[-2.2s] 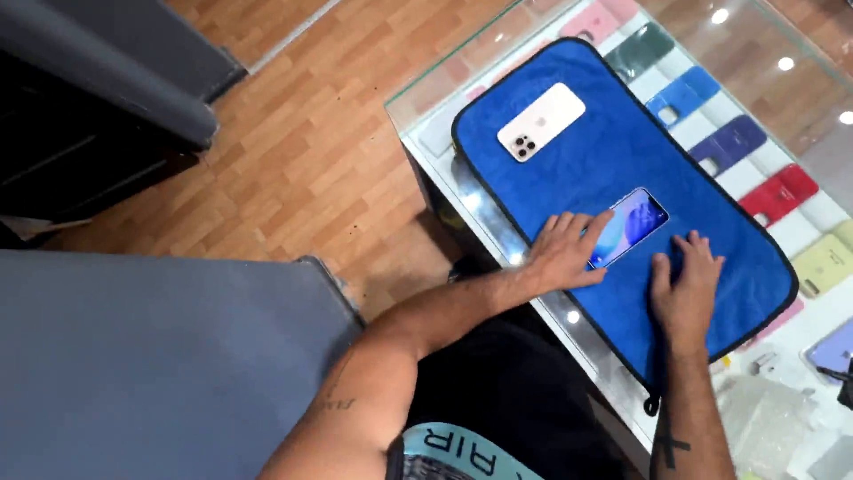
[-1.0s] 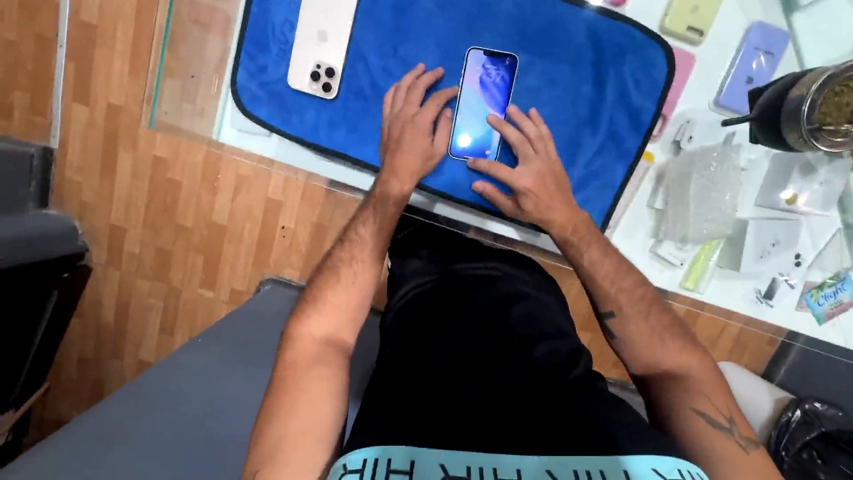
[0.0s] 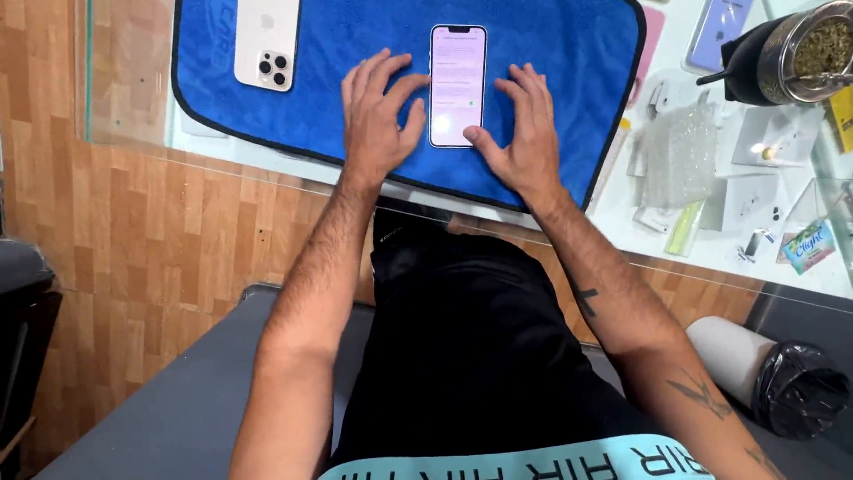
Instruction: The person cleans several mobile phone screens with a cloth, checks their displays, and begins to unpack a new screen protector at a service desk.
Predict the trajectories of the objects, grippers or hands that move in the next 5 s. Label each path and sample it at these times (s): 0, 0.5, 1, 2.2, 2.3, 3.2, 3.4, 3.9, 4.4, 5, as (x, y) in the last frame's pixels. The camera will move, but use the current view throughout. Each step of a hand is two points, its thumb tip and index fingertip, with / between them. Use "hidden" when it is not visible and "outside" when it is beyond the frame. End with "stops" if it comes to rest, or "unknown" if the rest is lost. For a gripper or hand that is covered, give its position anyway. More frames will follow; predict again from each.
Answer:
smartphone with blue wallpaper: (457, 85) (457, 85) (457, 85) (457, 85) (457, 85) (457, 85) (458, 85) (539, 48) (522, 55) outside
white triple-camera iPhone: (267, 40) (267, 40) (267, 40) (267, 40) (267, 40) (267, 40) (266, 25) (266, 17) (267, 18) (224, 9)
left hand: (417, 102)/(427, 80) (416, 105)/(430, 82) (423, 114)/(448, 95) (409, 101)/(420, 70) (406, 100)/(419, 72) (291, 85)/(187, 39) (302, 83)/(194, 31) (292, 81)/(179, 18) (293, 85)/(188, 14) (222, 59)/(172, 37)
right hand: (466, 130)/(498, 83) (461, 138)/(495, 87) (462, 141)/(490, 89) (455, 162)/(466, 129) (459, 143)/(473, 117) (428, 150)/(484, 64) (427, 137)/(449, 67) (526, 98)/(589, 13) (503, 104)/(564, 16) (307, 37)/outside

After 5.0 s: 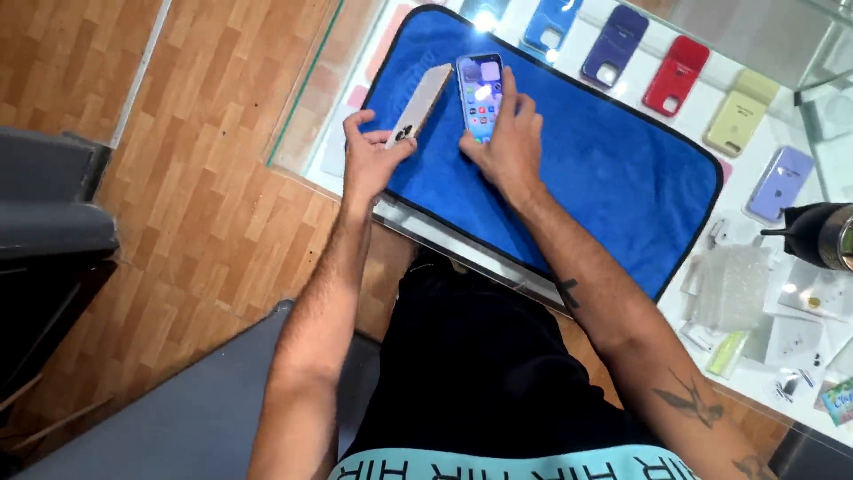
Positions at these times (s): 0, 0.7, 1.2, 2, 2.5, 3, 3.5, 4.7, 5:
smartphone with blue wallpaper: (481, 99) (464, 101) stops
white triple-camera iPhone: (420, 107) (585, 147) (591, 176) (559, 185) (579, 181) (577, 172) (577, 181) (567, 188) (572, 187)
blue microfiber cloth: (540, 153) (540, 153) (522, 169) (500, 156) (500, 162) (501, 150) (508, 154) (493, 154) (496, 152)
left hand: (412, 141)/(374, 115) (543, 173)/(516, 158) (553, 208)/(552, 166) (550, 212)/(544, 159) (548, 218)/(545, 163) (547, 213)/(546, 154) (533, 207)/(556, 145) (548, 217)/(556, 156) (549, 221)/(564, 157)
right hand: (466, 135)/(511, 70) (723, 191)/(748, 175) (686, 184)/(693, 194) (572, 203)/(565, 185) (595, 205)/(590, 186) (598, 190)/(595, 175) (644, 200)/(638, 189) (581, 174)/(582, 155) (580, 179)/(578, 158)

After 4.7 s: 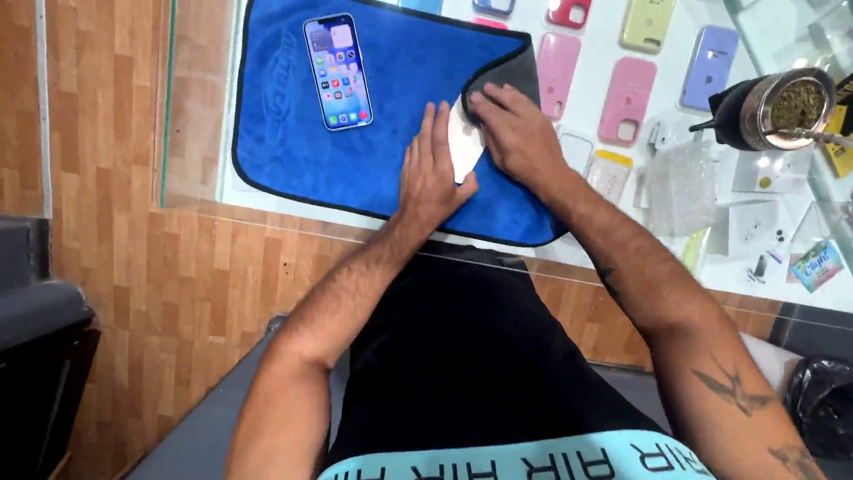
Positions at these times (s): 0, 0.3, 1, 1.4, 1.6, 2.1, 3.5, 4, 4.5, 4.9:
white triple-camera iPhone: (462, 140) (467, 137) (471, 131) (466, 144) (468, 135) (474, 135) (445, 136) (438, 128) (434, 108) (443, 144)
left hand: (464, 174)/(444, 108) (467, 177)/(451, 107) (466, 180)/(451, 110) (467, 179)/(452, 109) (466, 180)/(452, 109) (469, 183)/(455, 132) (464, 190)/(417, 130) (452, 191)/(407, 128) stops
right hand: (480, 119)/(474, 98) (480, 124)/(470, 103) (502, 110)/(494, 84) (478, 141)/(465, 116) (494, 139)/(481, 120) (536, 120)/(531, 94) (535, 102)/(531, 80) (452, 191)/(437, 185) (437, 182)/(426, 169) (439, 111)/(428, 95)

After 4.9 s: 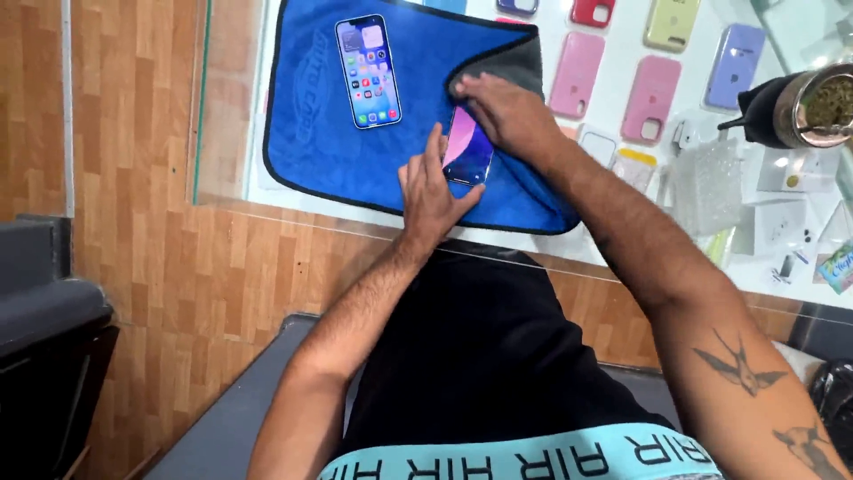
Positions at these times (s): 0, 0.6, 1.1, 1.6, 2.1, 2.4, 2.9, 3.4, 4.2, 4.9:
white triple-camera iPhone: (469, 139) (469, 134) (473, 128) (472, 126) (473, 132) (466, 164) (497, 133) (499, 132) (461, 121) (434, 150)
blue microfiber cloth: (416, 117) (413, 116) (422, 115) (420, 118) (420, 120) (410, 119) (464, 108) (459, 119) (414, 113) (408, 103)
left hand: (482, 187)/(435, 126) (481, 183)/(434, 123) (474, 189)/(437, 125) (474, 188)/(437, 120) (483, 183)/(435, 118) (489, 175)/(433, 121) (509, 201)/(496, 144) (478, 98)/(539, 73) (456, 161)/(409, 105) (450, 169)/(410, 108)
right hand: (467, 106)/(456, 90) (463, 96)/(456, 76) (505, 112)/(494, 97) (512, 144)/(498, 134) (488, 107)/(475, 83) (465, 155)/(448, 137) (650, 55)/(647, 61) (638, 73)/(605, 35) (520, 117)/(508, 96) (450, 148)/(438, 130)

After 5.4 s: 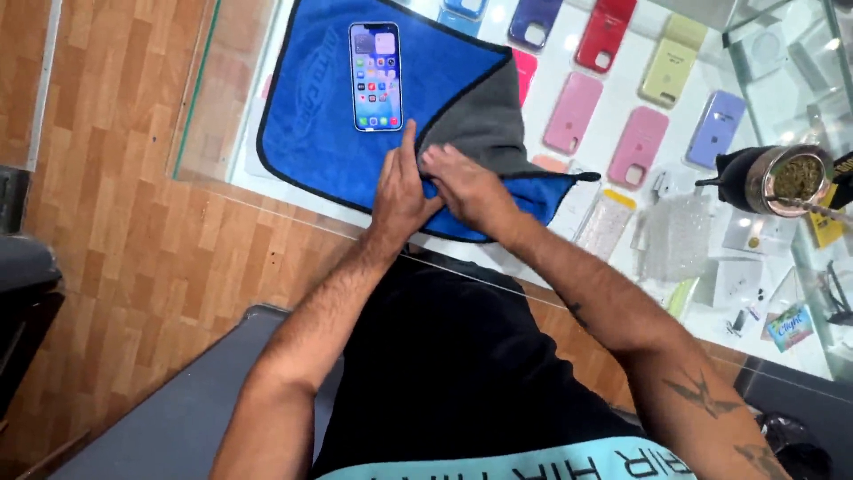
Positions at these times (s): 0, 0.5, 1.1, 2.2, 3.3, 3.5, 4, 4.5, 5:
white triple-camera iPhone: (429, 184) (425, 165) (459, 147) (460, 146) (461, 147) (461, 148) (464, 147) (465, 142) (432, 167)
left hand: (451, 183)/(413, 119) (443, 191)/(408, 122) (452, 191)/(414, 126) (451, 191)/(430, 137) (451, 192)/(433, 139) (451, 193)/(433, 140) (451, 191)/(432, 139) (452, 188)/(416, 129) (449, 187)/(415, 127)
right hand: (431, 179)/(420, 164) (451, 186)/(440, 175) (499, 131)/(490, 112) (460, 146)/(494, 69) (465, 147)/(489, 60) (464, 148)/(487, 62) (474, 143)/(490, 64) (514, 147)/(533, 142) (447, 182)/(440, 158)

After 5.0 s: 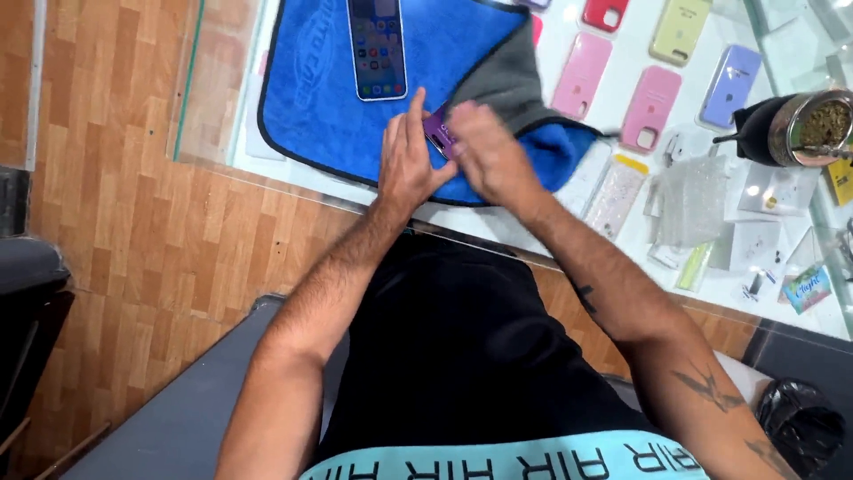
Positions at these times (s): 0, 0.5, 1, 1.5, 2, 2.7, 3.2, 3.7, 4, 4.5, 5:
white triple-camera iPhone: (440, 133) (439, 136) (439, 140) (438, 143) (442, 140) (485, 130) (516, 104) (484, 101) (475, 94) (475, 93) (483, 105)
blue microfiber cloth: (418, 91) (414, 83) (418, 83) (416, 86) (419, 90) (471, 102) (471, 96) (433, 101) (425, 98) stops
left hand: (457, 154)/(420, 91) (452, 157)/(421, 85) (448, 165)/(419, 86) (450, 163)/(429, 95) (455, 159)/(432, 100) (431, 130)/(490, 74) (541, 147)/(483, 83) (481, 156)/(438, 93) (474, 160)/(436, 92) (478, 158)/(440, 89) (480, 156)/(440, 91)
right hand: (456, 147)/(448, 122) (434, 152)/(424, 129) (443, 162)/(431, 143) (442, 143)/(431, 119) (459, 151)/(447, 123) (707, 103)/(677, 88) (666, 83)/(652, 61) (538, 98)/(534, 68) (483, 147)/(472, 135) (494, 149)/(478, 136) (525, 100)/(517, 83)

